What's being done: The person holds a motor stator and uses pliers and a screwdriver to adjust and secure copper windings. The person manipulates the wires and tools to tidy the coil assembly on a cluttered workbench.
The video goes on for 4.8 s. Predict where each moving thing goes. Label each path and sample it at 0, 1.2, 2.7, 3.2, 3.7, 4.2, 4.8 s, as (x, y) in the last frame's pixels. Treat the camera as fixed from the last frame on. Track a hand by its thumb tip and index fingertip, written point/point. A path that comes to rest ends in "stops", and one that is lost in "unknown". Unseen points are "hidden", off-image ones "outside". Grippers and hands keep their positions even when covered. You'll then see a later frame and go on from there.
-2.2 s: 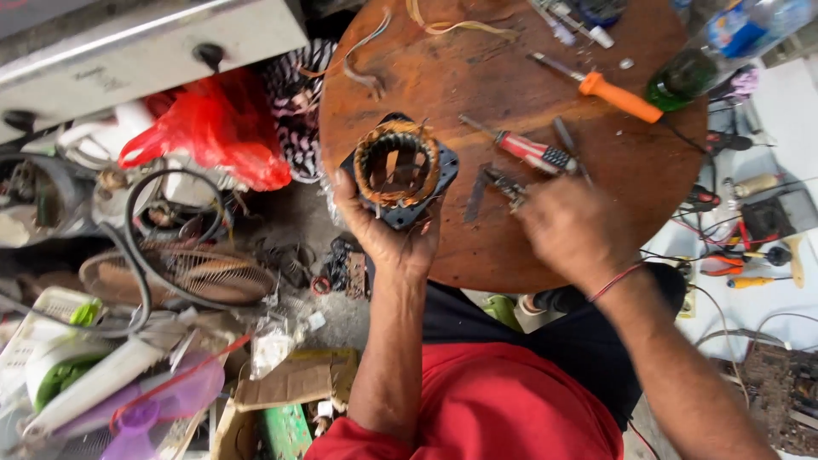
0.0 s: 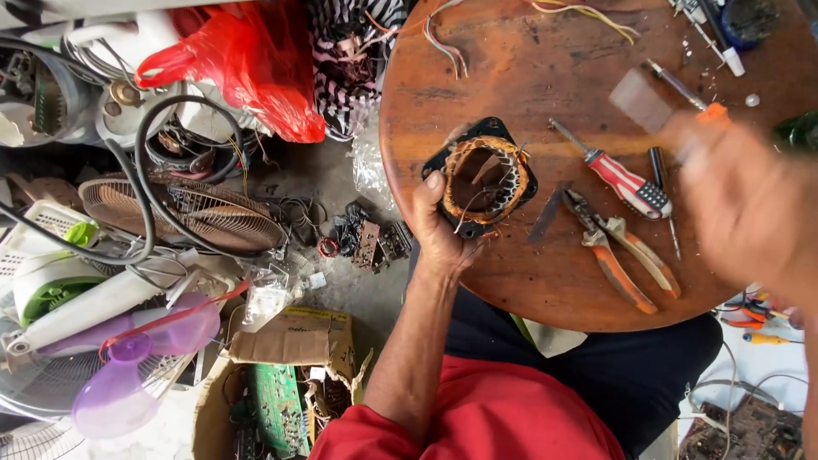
motor stator with copper windings: (481, 178) (487, 188) (493, 181) (496, 194) (491, 192) (488, 177) (548, 234)
thin screwdriver with dark blue handle: (665, 118) (519, 231) (513, 219) (512, 234) (506, 227) (543, 238) (598, 332)
left hand: (438, 179)/(413, 128) (455, 179)/(485, 157) (467, 187)/(484, 148) (474, 198)/(490, 154) (467, 197)/(482, 152) (443, 182)/(431, 124) (479, 208)/(562, 179)
right hand: (697, 157)/(682, 119) (557, 250)/(528, 230) (537, 249)/(515, 225) (534, 250)/(518, 233) (527, 232)/(509, 233) (583, 272)/(559, 245) (647, 361)/(616, 335)

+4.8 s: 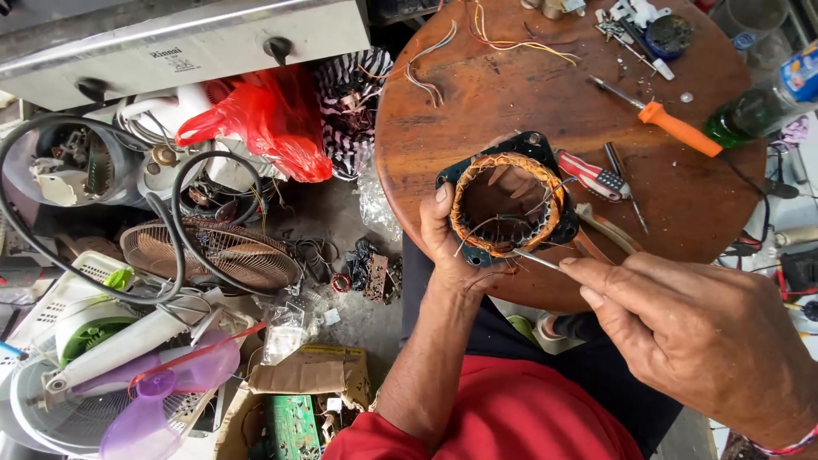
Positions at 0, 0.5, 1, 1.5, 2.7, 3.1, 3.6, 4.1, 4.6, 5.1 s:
motor stator with copper windings: (506, 201) (532, 215) (533, 216) (520, 218) (520, 224) (514, 219) (499, 212) (504, 215) (502, 220) (505, 224)
thin screwdriver with dark blue handle: (550, 264) (564, 282) (559, 287) (571, 289) (558, 289) (559, 293) (566, 272) (557, 284) (555, 285) (564, 278)
left hand: (448, 186)/(511, 156) (471, 195)/(536, 157) (464, 190)/(543, 170) (425, 200)/(496, 168) (435, 191)/(535, 181) (420, 208)/(389, 158) (406, 209)/(396, 155) (415, 209)/(387, 162) (415, 216)/(384, 164) (457, 233)/(484, 173)
right hand: (592, 282)/(563, 263) (609, 305)/(579, 278) (604, 313)/(571, 289) (597, 311)/(566, 285) (601, 301)/(571, 286) (586, 312)/(556, 290) (598, 305)/(579, 278) (599, 304)/(573, 285) (597, 309)/(571, 288) (603, 296)/(578, 272)

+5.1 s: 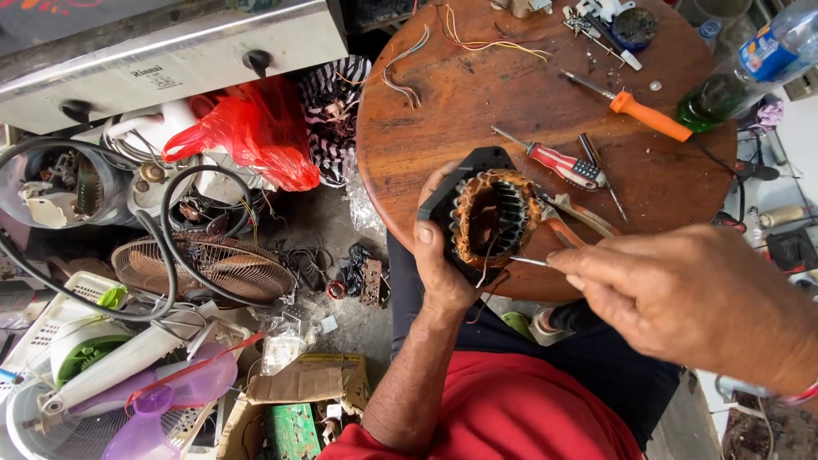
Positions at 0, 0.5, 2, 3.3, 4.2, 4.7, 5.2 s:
motor stator with copper windings: (481, 213) (471, 203) (497, 203) (506, 213) (474, 220) (468, 213) (469, 212)
thin screwdriver with dark blue handle: (542, 263) (522, 259) (541, 257) (586, 269) (529, 276) (512, 262) (514, 256)
left hand: (432, 224)/(459, 165) (408, 217)/(365, 170) (451, 207)/(472, 162) (441, 210)/(505, 164) (406, 223)/(461, 154) (398, 212)/(475, 168) (396, 209)/(361, 160)
right hand: (580, 278)/(555, 257) (551, 278)/(530, 257) (563, 279)/(556, 265) (617, 281)/(602, 266) (565, 294)/(551, 279) (551, 271)/(532, 263) (552, 269)/(534, 259)

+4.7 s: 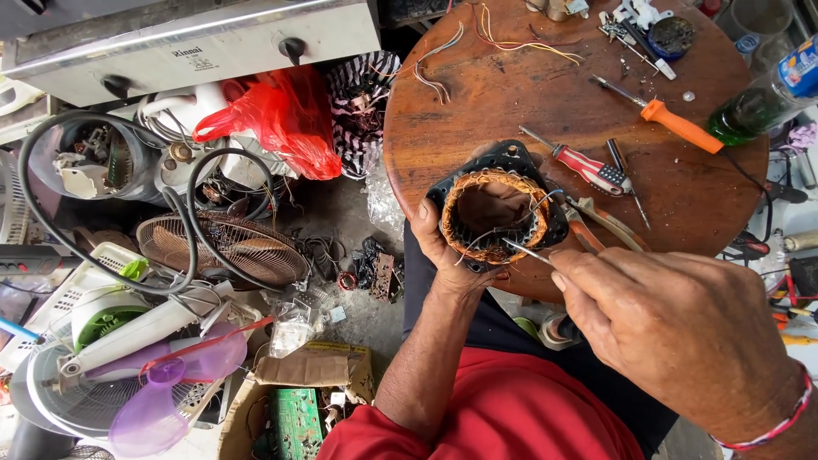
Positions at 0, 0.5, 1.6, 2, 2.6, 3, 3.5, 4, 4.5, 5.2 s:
motor stator with copper windings: (496, 208) (497, 206) (509, 205) (500, 205) (498, 223) (511, 213) (518, 202) (476, 190) (489, 192) (488, 191)
thin screwdriver with dark blue handle: (539, 257) (542, 250) (547, 268) (546, 267) (536, 288) (546, 274) (539, 247) (503, 231) (559, 245) (537, 239)
left hand: (427, 202)/(506, 165) (428, 197)/(394, 149) (445, 198)/(496, 153) (455, 217)/(483, 152) (434, 219)/(502, 162) (455, 208)/(511, 157) (457, 205)/(495, 155) (413, 205)/(436, 164) (420, 181)/(389, 147) (419, 180)/(396, 136)
right hand: (578, 268)/(560, 258) (580, 265)/(562, 255) (586, 279)/(574, 274) (583, 278)/(570, 275) (574, 296)/(565, 296) (580, 285)/(569, 285) (557, 280)/(548, 252) (504, 277)/(515, 242) (582, 280)/(569, 246) (574, 261)/(548, 235)

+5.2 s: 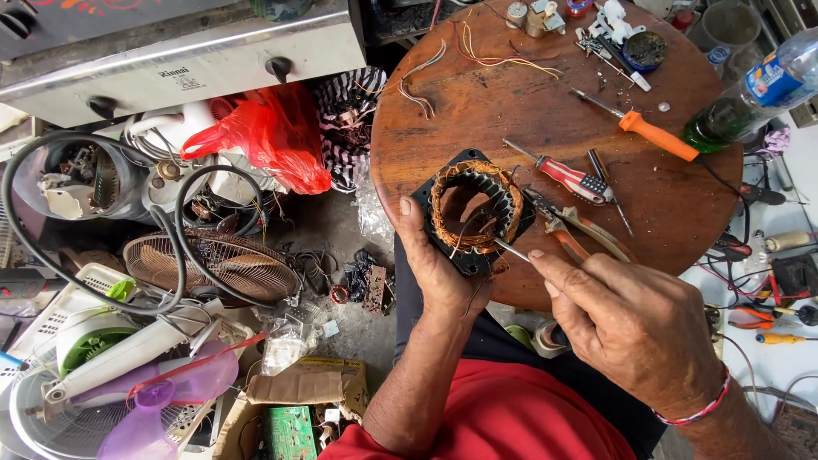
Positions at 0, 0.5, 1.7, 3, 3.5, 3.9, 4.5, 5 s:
motor stator with copper windings: (473, 210) (472, 212) (495, 219) (488, 217) (494, 218) (490, 217) (493, 217) (478, 221)
thin screwdriver with dark blue handle: (523, 256) (528, 254) (533, 287) (578, 263) (536, 268) (578, 260) (586, 286) (533, 284)
left hand: (405, 201)/(381, 158) (404, 204)/(376, 164) (451, 222)/(469, 184) (435, 212)/(485, 179) (447, 220)/(461, 187) (439, 217)/(462, 183) (430, 212)/(460, 176) (390, 206)/(443, 171)
right hand: (560, 277)/(533, 252) (566, 276)/(546, 252) (548, 253)/(547, 247) (551, 257)/(563, 226) (538, 262)/(550, 237) (550, 258)/(565, 232) (556, 284)/(574, 256) (576, 306)/(547, 283)

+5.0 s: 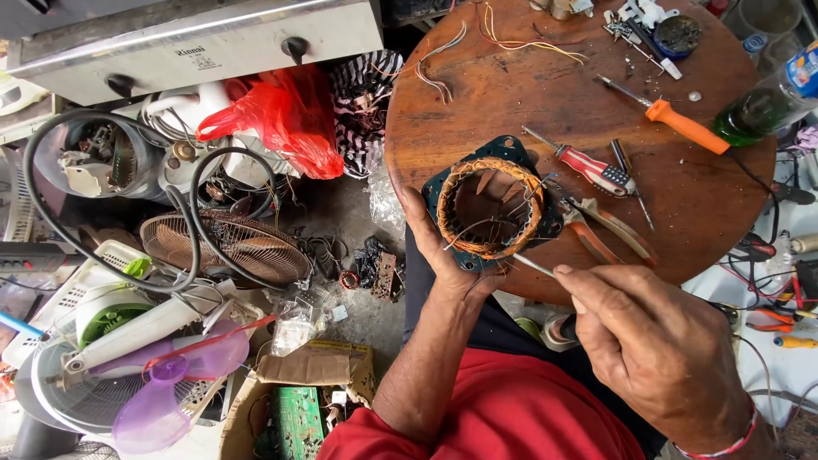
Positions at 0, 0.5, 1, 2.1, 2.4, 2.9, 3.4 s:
motor stator with copper windings: (492, 204) (496, 208) (514, 216) (524, 209) (507, 200) (489, 186) (452, 183)
thin screwdriver with dark blue handle: (546, 270) (529, 272) (539, 268) (552, 252) (542, 243) (587, 243) (558, 303)
left hand: (402, 186)/(458, 153) (417, 188)/(422, 147) (452, 182)/(527, 175) (472, 177)/(527, 166) (456, 179)/(510, 159) (428, 171)/(445, 146) (383, 169)/(454, 150)
right hand: (589, 294)/(561, 269) (574, 287)/(542, 277) (588, 277)/(556, 260) (601, 264)/(559, 246) (590, 269)/(554, 241) (607, 262)/(593, 237) (573, 317)/(557, 296)

